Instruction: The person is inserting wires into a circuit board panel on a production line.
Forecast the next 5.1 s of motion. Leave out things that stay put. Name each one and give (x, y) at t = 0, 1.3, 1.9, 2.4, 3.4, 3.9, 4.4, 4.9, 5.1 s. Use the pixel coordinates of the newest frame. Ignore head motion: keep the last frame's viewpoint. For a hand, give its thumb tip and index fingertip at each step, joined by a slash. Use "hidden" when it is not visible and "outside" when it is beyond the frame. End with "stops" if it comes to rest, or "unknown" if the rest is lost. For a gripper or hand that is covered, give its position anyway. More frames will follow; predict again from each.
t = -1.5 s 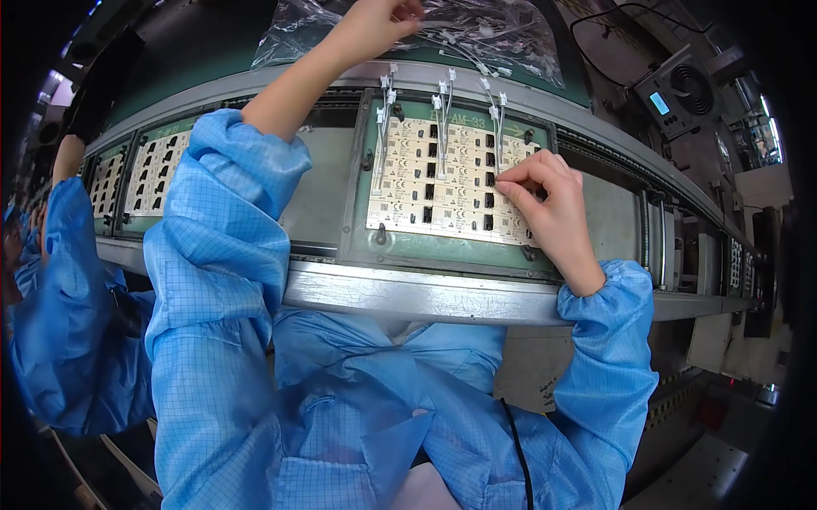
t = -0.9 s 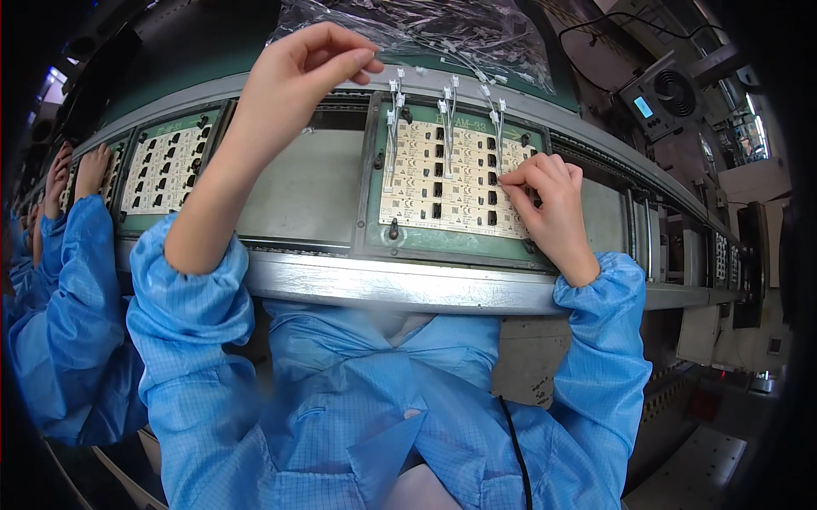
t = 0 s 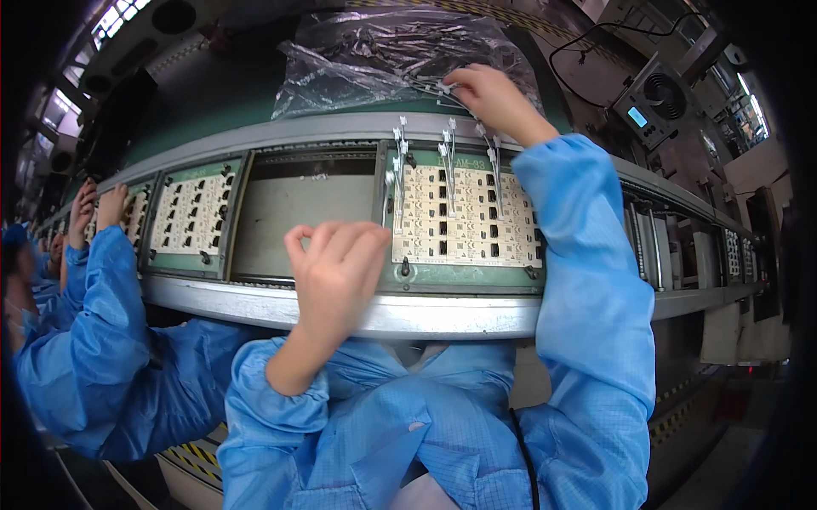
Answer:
gray wire with white connector: (389, 201) (385, 211) (384, 210) (432, 219) stops
gray wire with white connector: (440, 88) (531, 85) (534, 117) (508, 188) (509, 208) stops
gray wire with white connector: hidden hidden hidden (455, 99) (409, 62) (464, 196) (460, 194) (465, 196) (489, 194)
gray wire with white connector: hidden hidden hidden hidden hidden hidden hidden (556, 143) (530, 189)
left hand: (378, 246)/(381, 238) (382, 252)/(390, 247) (381, 250)/(388, 239) (437, 82)/(435, 78) (397, 101)/(404, 91) (450, 229)/(451, 228) (436, 229)/(440, 227) (451, 225)/(444, 211) (473, 88)/(473, 80)
right hand: (461, 89)/(455, 82) (571, 78)/(561, 70) (568, 142)/(555, 127) (522, 220)/(521, 213) (512, 197)/(511, 191) (489, 59)/(488, 56) (528, 50)/(520, 48) (578, 155)/(570, 144) (544, 215)/(539, 201)

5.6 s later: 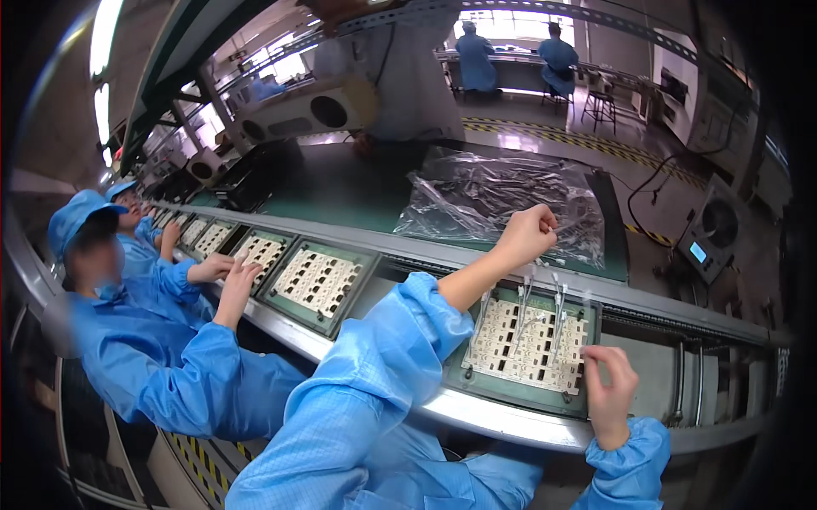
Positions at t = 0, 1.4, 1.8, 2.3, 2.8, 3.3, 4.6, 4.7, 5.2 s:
gray wire with white connector: (582, 334) (563, 347) stops
gray wire with white connector: (546, 259) (524, 332) (529, 335) stops
left hand: (553, 237)/(550, 228) (515, 355)/(518, 351) (504, 364)/(508, 361) (507, 368)/(514, 364) (503, 383)/(511, 368) (490, 314)/(492, 293) (530, 276)/(526, 264) (549, 281)/(544, 266) (572, 302)/(579, 288)
right hand: (589, 361)/(589, 355) (572, 385)/(567, 377) (587, 376)/(586, 371) (592, 372)/(592, 369) (592, 370)/(591, 366) (598, 367)/(597, 364) (592, 266)/(571, 249) (599, 277)/(574, 259) (603, 295)/(602, 290)

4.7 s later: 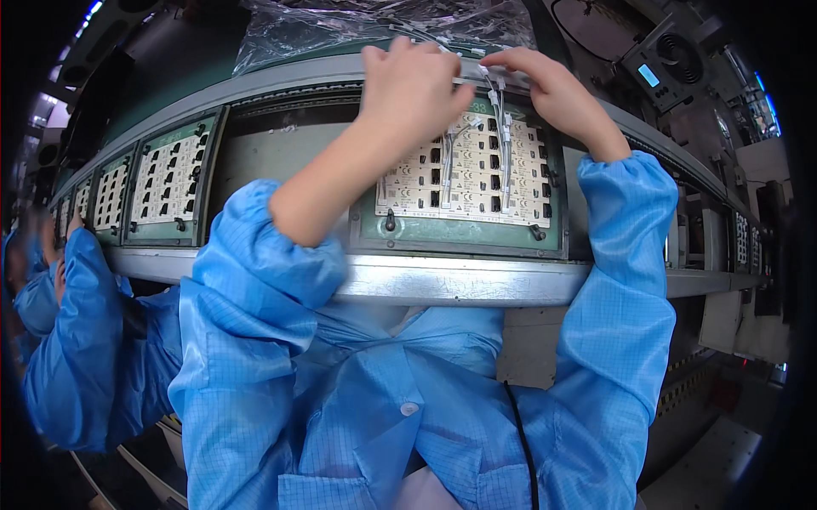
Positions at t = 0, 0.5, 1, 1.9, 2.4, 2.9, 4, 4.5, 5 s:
left hand: (461, 86)/(448, 69) (498, 113)/(504, 94) (500, 108)/(501, 93) (466, 94)/(483, 92) (489, 100)/(491, 93) (482, 97)/(505, 91) (488, 85)/(486, 81) (369, 57)/(351, 53) (385, 73)/(386, 62)
right hand: (530, 83)/(490, 60) (540, 105)/(536, 98) (533, 108)/(531, 102) (547, 102)/(529, 96) (534, 83)/(511, 76) (531, 106)/(522, 99) (533, 100)/(529, 92) (532, 69)/(522, 63) (419, 53)/(405, 38)

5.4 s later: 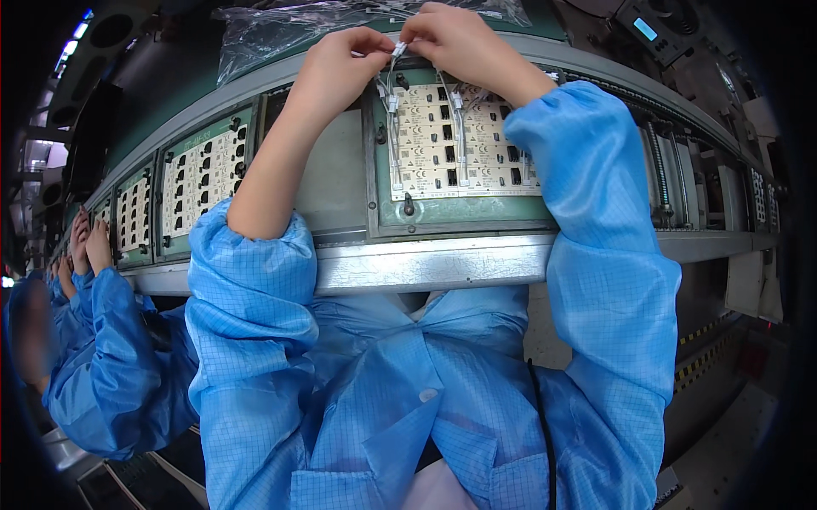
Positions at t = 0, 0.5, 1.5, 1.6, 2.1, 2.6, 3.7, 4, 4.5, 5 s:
green carrier with cream circuit board panel: (462, 143) (462, 143) (462, 143) (462, 143) (462, 143) (462, 143) (504, 130) (531, 129) (655, 134) (710, 160)
left hand: (383, 56)/(388, 47) (402, 59)/(396, 53) (376, 85)/(384, 76) (380, 111)/(383, 103) (387, 169)/(397, 162) (387, 171)/(402, 165) (303, 239)/(315, 223) (290, 277)/(300, 268) (310, 199)/(320, 190) (301, 178)/(301, 166)
right hand: (415, 42)/(409, 35) (434, 64)/(433, 52) (468, 70)/(452, 63) (483, 93)/(460, 90) (507, 155)/(475, 150) (576, 180)/(545, 173) (371, 159)/(343, 96) (432, 136)/(410, 62) (622, 144)/(658, 118) (688, 172)/(716, 163)

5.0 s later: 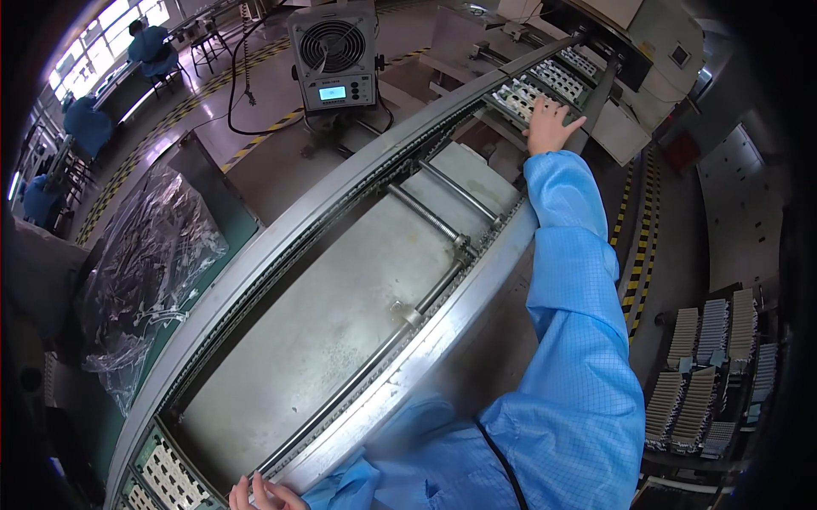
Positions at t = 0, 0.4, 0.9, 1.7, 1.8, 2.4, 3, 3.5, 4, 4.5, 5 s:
green carrier with cream circuit board panel: (530, 102) (550, 92) (561, 91) (565, 83) stops
left hand: (265, 483)/(255, 475) (274, 478)/(239, 465) (388, 398)/(379, 364) (472, 333)/(445, 289) (473, 329)/(449, 288) (526, 221)/(529, 200) (577, 139)/(557, 135) stops
right hand: (530, 134)/(542, 98) (553, 118)/(568, 90) (562, 107)/(578, 84) (564, 99)/(575, 79) (566, 106)/(576, 87) (629, 170)/(630, 164) (575, 58)/(568, 51) (573, 58)/(567, 55) (572, 55)/(565, 52) (572, 57)/(567, 58) (565, 52)/(563, 51)

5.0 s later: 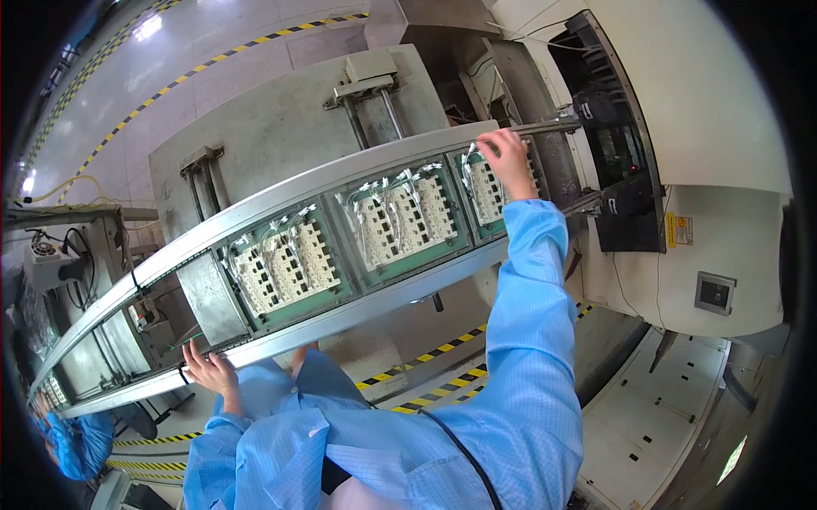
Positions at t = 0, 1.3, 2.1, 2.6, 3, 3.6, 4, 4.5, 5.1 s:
green carrier with cream circuit board panel: hidden (64, 407) (64, 407) (64, 407) (64, 407) (68, 396) (73, 390) stops
left hand: (209, 352)/(188, 340) (286, 322)/(249, 306) (183, 443)/(180, 441) (98, 428)/(94, 426) (79, 416)/(70, 416) (68, 417)/(60, 416) (52, 378)/(49, 373) (53, 330)/(50, 323) (42, 334)/(42, 329)
right hand: (486, 142)/(484, 137) (387, 272)/(379, 273) (132, 392)/(131, 397) (92, 391)/(90, 394) (91, 395)/(84, 399) (82, 401)/(81, 402) (53, 340)/(52, 336) (55, 330)/(52, 327) (53, 344)/(51, 342)

